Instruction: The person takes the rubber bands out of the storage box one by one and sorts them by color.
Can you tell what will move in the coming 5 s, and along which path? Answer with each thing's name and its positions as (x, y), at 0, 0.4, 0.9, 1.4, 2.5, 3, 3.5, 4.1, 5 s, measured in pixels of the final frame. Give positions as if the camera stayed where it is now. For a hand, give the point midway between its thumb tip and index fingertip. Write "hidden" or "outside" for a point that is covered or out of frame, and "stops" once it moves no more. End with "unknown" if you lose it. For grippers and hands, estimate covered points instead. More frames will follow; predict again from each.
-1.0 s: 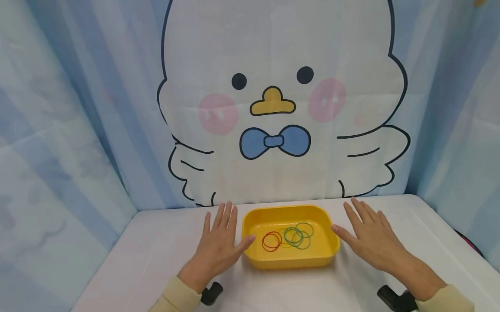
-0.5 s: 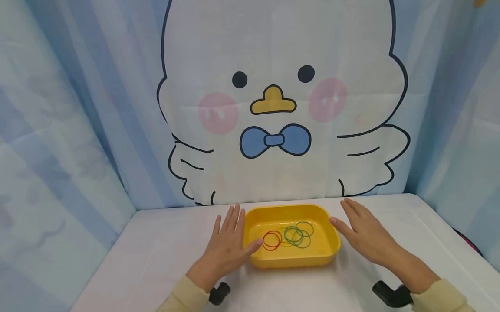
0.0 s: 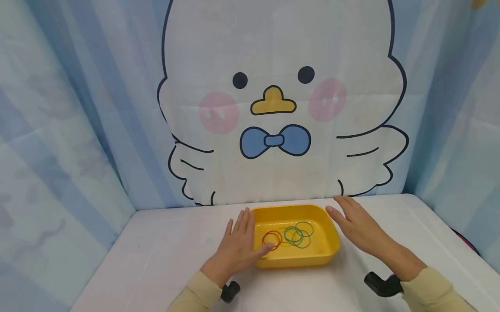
right hand: (330, 201) (325, 200) (321, 202) (314, 213) (307, 226) (308, 228) (307, 232) (305, 230) (300, 221)

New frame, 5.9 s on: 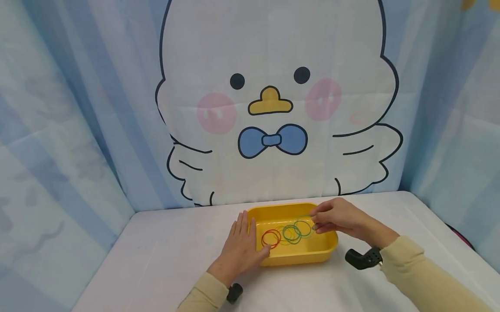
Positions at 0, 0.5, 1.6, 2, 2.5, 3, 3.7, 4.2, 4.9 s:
green rubber band: (304, 227) (317, 230) (346, 247) (350, 257) (353, 264) (354, 266) stops
right hand: (311, 216) (322, 219) (351, 236) (355, 246) (358, 254) (359, 255) (361, 248) (358, 238) (339, 220)

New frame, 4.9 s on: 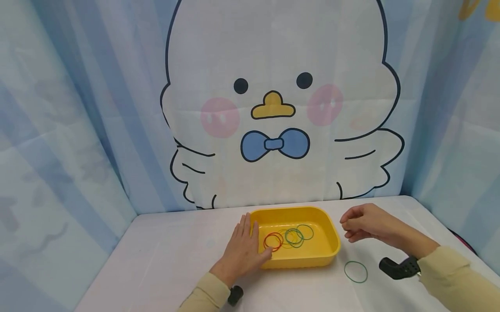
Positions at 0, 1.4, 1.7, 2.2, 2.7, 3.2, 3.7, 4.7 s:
right hand: (341, 223) (313, 223) (310, 224) (308, 226) (305, 227) (302, 229) (303, 231) (303, 233)

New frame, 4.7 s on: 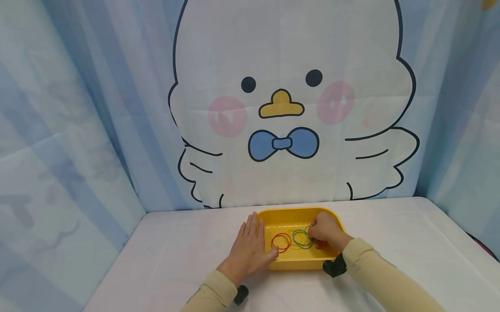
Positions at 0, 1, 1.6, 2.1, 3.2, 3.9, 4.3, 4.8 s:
green rubber band: (302, 237) (302, 237) (306, 234) (313, 231) (337, 233) (356, 244) (364, 254) (365, 267)
right hand: (311, 235) (310, 229) (312, 223) (320, 218) (344, 221) (360, 233) (370, 243) (372, 257)

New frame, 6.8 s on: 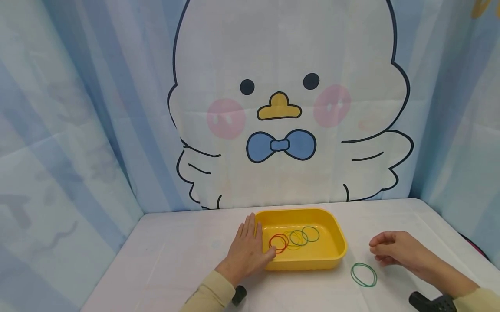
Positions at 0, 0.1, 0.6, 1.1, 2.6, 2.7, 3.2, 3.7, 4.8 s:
right hand: (369, 246) (367, 242) (356, 229) (340, 220) (310, 225) (310, 227) (308, 232) stops

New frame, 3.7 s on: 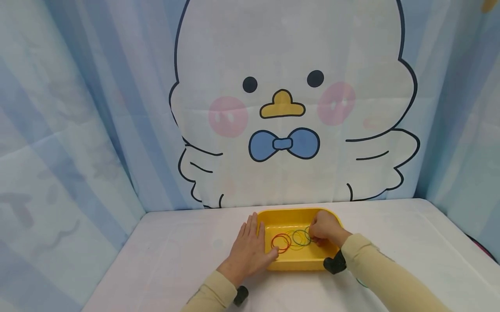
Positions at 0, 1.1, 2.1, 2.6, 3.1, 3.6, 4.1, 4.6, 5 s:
green rubber band: (302, 237) (301, 239) (303, 242) (305, 241) (306, 238) (311, 235) (323, 232) (341, 237) (356, 243)
right hand: (312, 235) (312, 234) (310, 236) (310, 233) (312, 228) (316, 224) (331, 220) (346, 225) (360, 231)

